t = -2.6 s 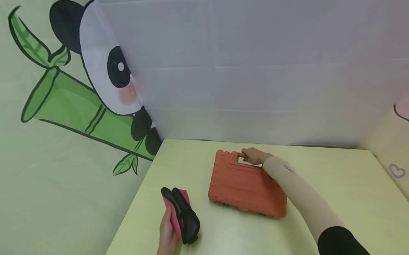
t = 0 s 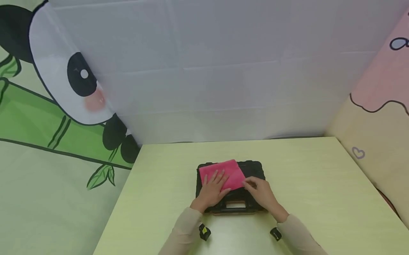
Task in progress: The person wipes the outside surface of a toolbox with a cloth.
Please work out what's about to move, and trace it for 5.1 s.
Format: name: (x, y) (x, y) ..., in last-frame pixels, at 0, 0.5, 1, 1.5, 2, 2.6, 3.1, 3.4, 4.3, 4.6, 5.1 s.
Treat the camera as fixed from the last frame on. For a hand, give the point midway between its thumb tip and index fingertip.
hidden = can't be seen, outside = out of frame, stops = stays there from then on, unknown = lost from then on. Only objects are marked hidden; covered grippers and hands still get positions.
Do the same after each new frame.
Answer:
pink and black cloth: (221, 177) (236, 181) (243, 181) (250, 183) (219, 189) (261, 195) (229, 205) (221, 204) (255, 190) (231, 187) (225, 186)
left hand: (225, 182) (224, 179) (194, 176) (192, 177) (192, 178) (190, 180) (191, 179) (192, 179) stops
right hand: (235, 182) (225, 169) (229, 176) (233, 177) (200, 185) (240, 186) (209, 196) (196, 197) (235, 182) (213, 182) (205, 182)

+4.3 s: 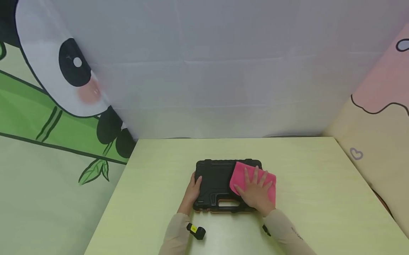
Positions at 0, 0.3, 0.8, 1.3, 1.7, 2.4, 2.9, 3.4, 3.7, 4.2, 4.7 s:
pink and black cloth: (254, 184) (230, 182) (224, 181) (256, 175) (245, 179) (219, 175) (249, 169) (228, 164) (212, 164) (245, 161) (236, 160)
right hand: (234, 176) (212, 177) (204, 177) (238, 170) (224, 173) (201, 171) (233, 162) (211, 159) (195, 160) (228, 155) (221, 155)

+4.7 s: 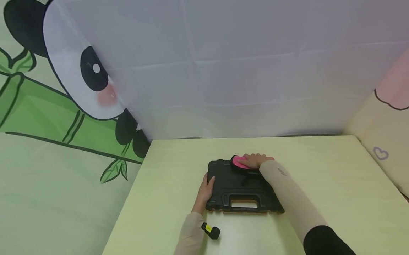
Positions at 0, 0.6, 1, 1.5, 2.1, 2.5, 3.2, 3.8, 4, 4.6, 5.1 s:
pink and black cloth: (251, 164) (225, 166) (258, 166) (246, 168) (225, 168) (255, 163) (237, 161) (227, 163) (236, 163) (259, 160) (263, 165)
right hand: (235, 158) (212, 160) (245, 158) (234, 162) (213, 161) (241, 158) (224, 155) (213, 158) (224, 159) (247, 156) (245, 159)

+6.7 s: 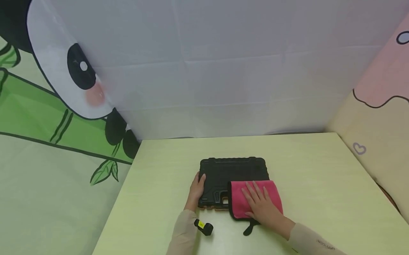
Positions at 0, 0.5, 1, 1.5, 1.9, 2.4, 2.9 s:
pink and black cloth: (254, 200) (253, 200) (243, 199) (226, 191) (231, 192) (257, 190) hidden
right hand: (239, 201) (242, 201) (230, 201) (211, 193) (216, 192) (245, 191) unknown

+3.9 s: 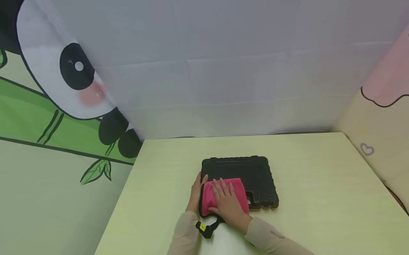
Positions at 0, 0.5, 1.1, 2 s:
pink and black cloth: (224, 198) (244, 205) (249, 224) hidden
left hand: (199, 172) (195, 176) (188, 181) unknown
right hand: (205, 196) (234, 204) (238, 219) unknown

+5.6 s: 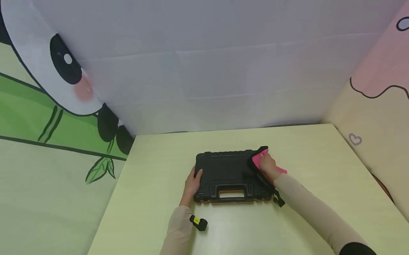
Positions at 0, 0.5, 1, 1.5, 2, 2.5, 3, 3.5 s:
pink and black cloth: (266, 168) (264, 165) (262, 165) (264, 176) (260, 175) (263, 148) (273, 165) (272, 180)
right hand: (256, 155) (253, 156) (258, 166) (260, 176) (258, 170) (256, 147) (268, 162) (267, 177)

